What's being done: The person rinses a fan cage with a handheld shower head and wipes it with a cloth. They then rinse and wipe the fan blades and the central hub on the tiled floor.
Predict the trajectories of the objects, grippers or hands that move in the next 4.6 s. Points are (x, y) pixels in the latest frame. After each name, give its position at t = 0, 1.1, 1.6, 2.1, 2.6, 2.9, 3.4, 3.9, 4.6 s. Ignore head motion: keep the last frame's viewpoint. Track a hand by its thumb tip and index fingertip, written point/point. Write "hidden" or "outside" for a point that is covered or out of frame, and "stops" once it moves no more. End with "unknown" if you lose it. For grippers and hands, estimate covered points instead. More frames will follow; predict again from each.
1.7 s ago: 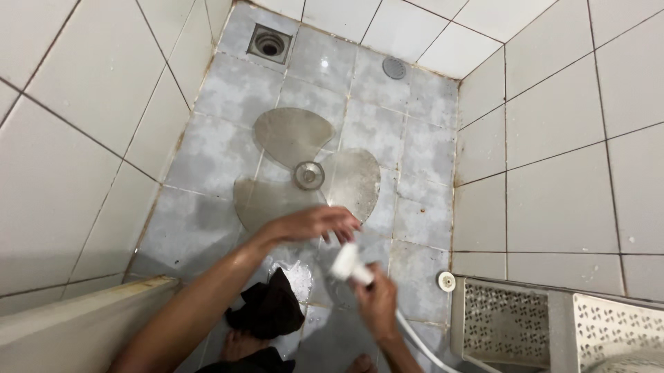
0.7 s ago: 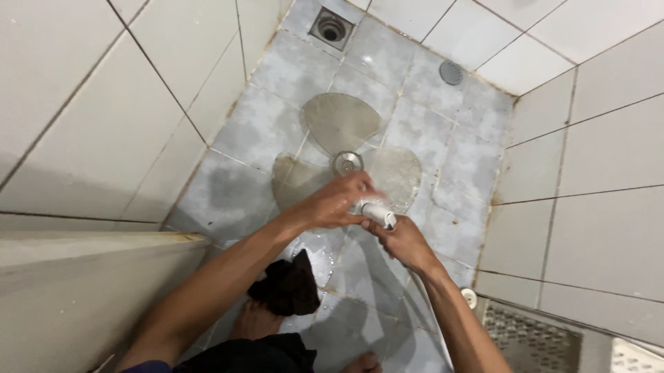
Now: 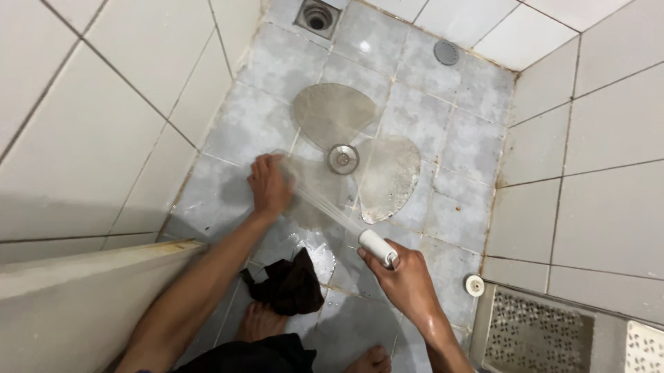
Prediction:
clear three-blade fan propeller: (342, 159) (320, 142) (320, 141) (322, 137) (376, 114) (361, 185) (339, 209) (347, 206) (350, 212)
white handheld shower sprayer: (379, 249) (473, 261) (503, 257) (357, 280) (274, 302) (281, 299) stops
dark cloth: (287, 285) (287, 285) (287, 285) (287, 285) (287, 285) (320, 273) (416, 220) (397, 175) (409, 235)
left hand: (295, 182)/(284, 158) (331, 224)/(326, 176) (327, 226)/(325, 175) (321, 210)/(323, 174) (289, 129)/(300, 119) (291, 167)/(302, 169) (358, 211)/(339, 169) (356, 219)/(354, 198) (367, 210)/(362, 211)
right hand: (364, 252)/(370, 252) (453, 263)/(464, 266) (475, 254)/(488, 257) (345, 290)/(355, 276) (277, 293)/(286, 276) (309, 288)/(315, 282) (422, 225)/(420, 217) (374, 174)/(375, 162) (405, 247)/(416, 240)

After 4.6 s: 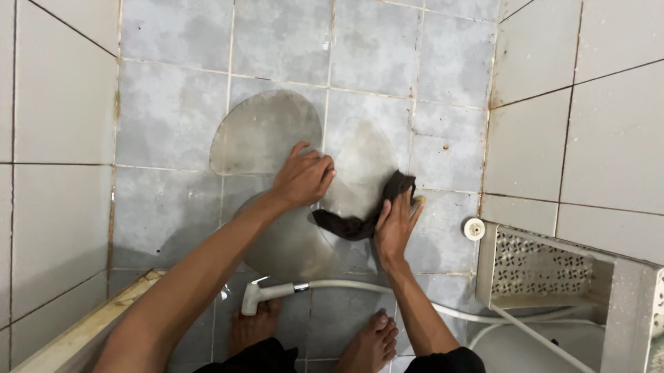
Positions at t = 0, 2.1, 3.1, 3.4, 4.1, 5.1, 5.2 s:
dark cloth: (378, 207) (369, 168) (373, 135) (392, 185) (373, 193) (379, 168) (378, 185)
left hand: (332, 174)/(327, 175) (312, 168)/(320, 159) (326, 176)/(319, 167) (331, 173)/(322, 166) (335, 180)/(326, 171) (335, 183)/(325, 176) (335, 182)/(326, 177)
right hand: (387, 199)/(398, 187) (339, 190)/(338, 172) (341, 138)/(352, 148) (374, 194)/(390, 179) (380, 177)/(377, 175) (375, 143)/(371, 152) (385, 161)/(380, 170)

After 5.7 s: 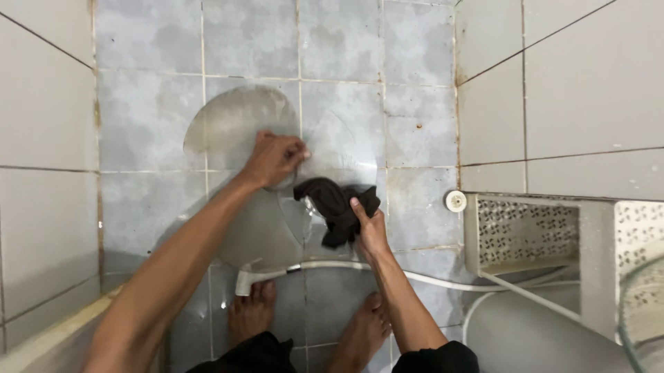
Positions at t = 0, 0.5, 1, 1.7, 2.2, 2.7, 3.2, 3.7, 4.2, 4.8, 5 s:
clear three-blade fan propeller: (285, 166) (313, 115) (338, 140) (348, 143) (362, 142) (337, 136) (372, 145) (344, 142) (334, 175) (308, 177) (316, 174)
dark cloth: (337, 207) (337, 197) (326, 187) (334, 183) (319, 185) (358, 190) (357, 174) (381, 191) (366, 186) (303, 234) (312, 236)
left hand: (312, 154)/(305, 151) (226, 156)/(238, 104) (254, 190)/(271, 146) (258, 184)/(282, 145) (254, 200)/(294, 144) (229, 162)/(255, 127) (280, 189)/(295, 149) (236, 156)/(258, 127) (219, 137)/(246, 114) (299, 186)/(271, 144) (331, 190)/(316, 145)
right hand: (356, 201)/(349, 199) (320, 244)/(322, 224) (295, 193)/(301, 154) (310, 212)/(314, 188) (283, 232)/(273, 197) (349, 217)/(349, 199) (329, 206)/(339, 178) (398, 194)/(391, 186) (365, 171)/(373, 155) (328, 206)/(328, 206) (348, 214)/(342, 226)

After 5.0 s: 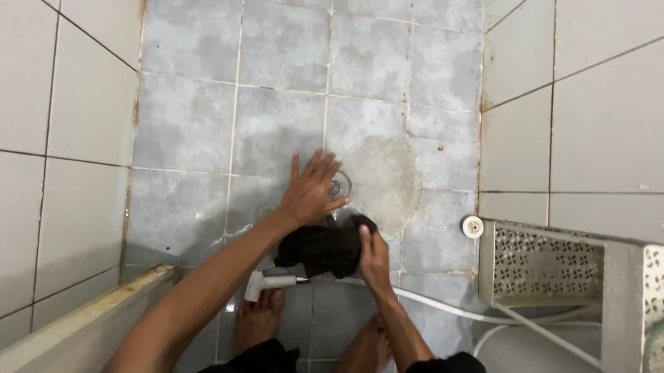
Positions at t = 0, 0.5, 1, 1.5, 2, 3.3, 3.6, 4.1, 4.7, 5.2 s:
clear three-blade fan propeller: (334, 185) (320, 174) (320, 173) (324, 176) (324, 177) (327, 178) (327, 180) (326, 178) (319, 170) (317, 173)
dark cloth: (326, 247) (378, 196) (356, 161) (399, 163) (369, 186) (408, 228) (353, 236) (399, 181) (353, 245) (351, 191)
left hand: (347, 202)/(336, 158) (332, 191)/(323, 158) (336, 190)/(326, 150) (341, 188)/(334, 143) (342, 191)/(338, 148) (342, 186)/(346, 148) (341, 186)/(344, 151) (346, 172)/(330, 162) (343, 158)/(326, 164) (340, 160)/(325, 162)
right hand: (363, 228)/(356, 239) (382, 203)/(384, 190) (335, 173)/(339, 168) (382, 162)/(390, 161) (352, 195)/(358, 191) (388, 238)/(394, 238) (329, 251)/(336, 244) (412, 174)/(407, 165) (369, 242)/(358, 233) (372, 178)/(350, 173)

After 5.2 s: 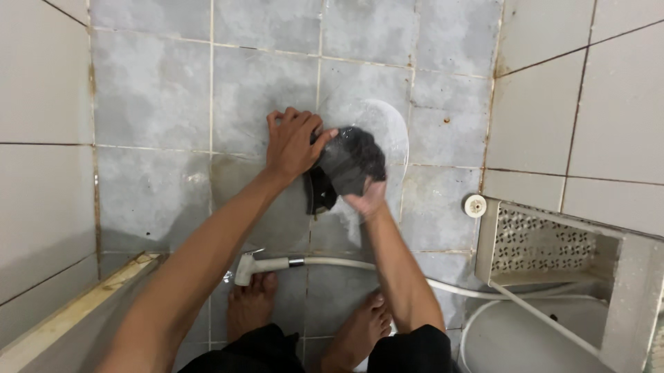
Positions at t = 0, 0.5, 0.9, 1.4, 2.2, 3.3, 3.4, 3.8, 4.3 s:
clear three-blade fan propeller: (309, 147) (299, 142) (304, 148) (315, 164) (312, 153) (314, 149) (305, 147) (294, 141) (290, 136)
dark cloth: (347, 166) (349, 144) (358, 209) (435, 188) (369, 160) (364, 183) (371, 155) (352, 157) (366, 209)
left hand: (336, 133)/(318, 135) (314, 120)/(309, 114) (310, 111)/(308, 108) (323, 171)/(297, 146) (309, 147)/(299, 145) (310, 144)/(294, 136) (303, 143)/(288, 136) (291, 134)/(275, 133) (288, 130)/(273, 128)
right hand: (371, 152)/(347, 145) (377, 135)/(349, 134) (394, 197)/(368, 188) (430, 196)/(429, 187) (333, 189)/(345, 181) (341, 194)/(355, 189) (350, 165)/(366, 161) (325, 179)/(336, 172) (351, 229)/(360, 218)

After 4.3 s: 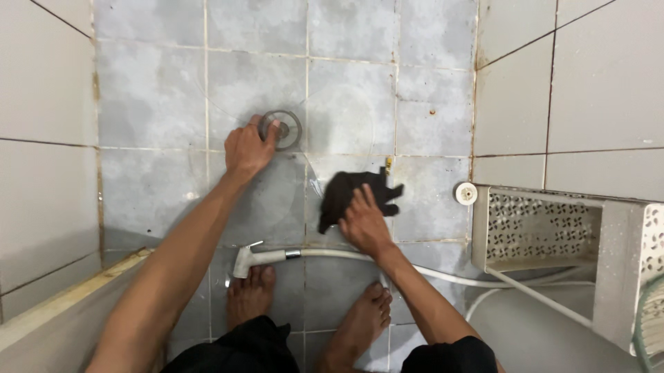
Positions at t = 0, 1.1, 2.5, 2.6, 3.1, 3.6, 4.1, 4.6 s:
clear three-blade fan propeller: (280, 130) (284, 136) (292, 144) (292, 144) (293, 145) (290, 143) stops
dark cloth: (356, 198) (374, 189) (358, 133) (362, 134) (376, 215) (338, 169) (360, 211) (410, 213)
left hand: (277, 123)/(264, 123) (149, 107)/(222, 102) (309, 167)/(281, 135) (310, 166)/(280, 135) (313, 166)/(281, 138) (307, 158)/(279, 132) (305, 155)/(279, 132) (300, 149)/(271, 128)
right hand: (342, 218)/(351, 207) (374, 217)/(366, 208) (344, 125)/(357, 107) (352, 127)/(365, 112) (356, 219)/(372, 204) (319, 169)/(323, 146) (334, 229)/(337, 202) (405, 206)/(414, 200)

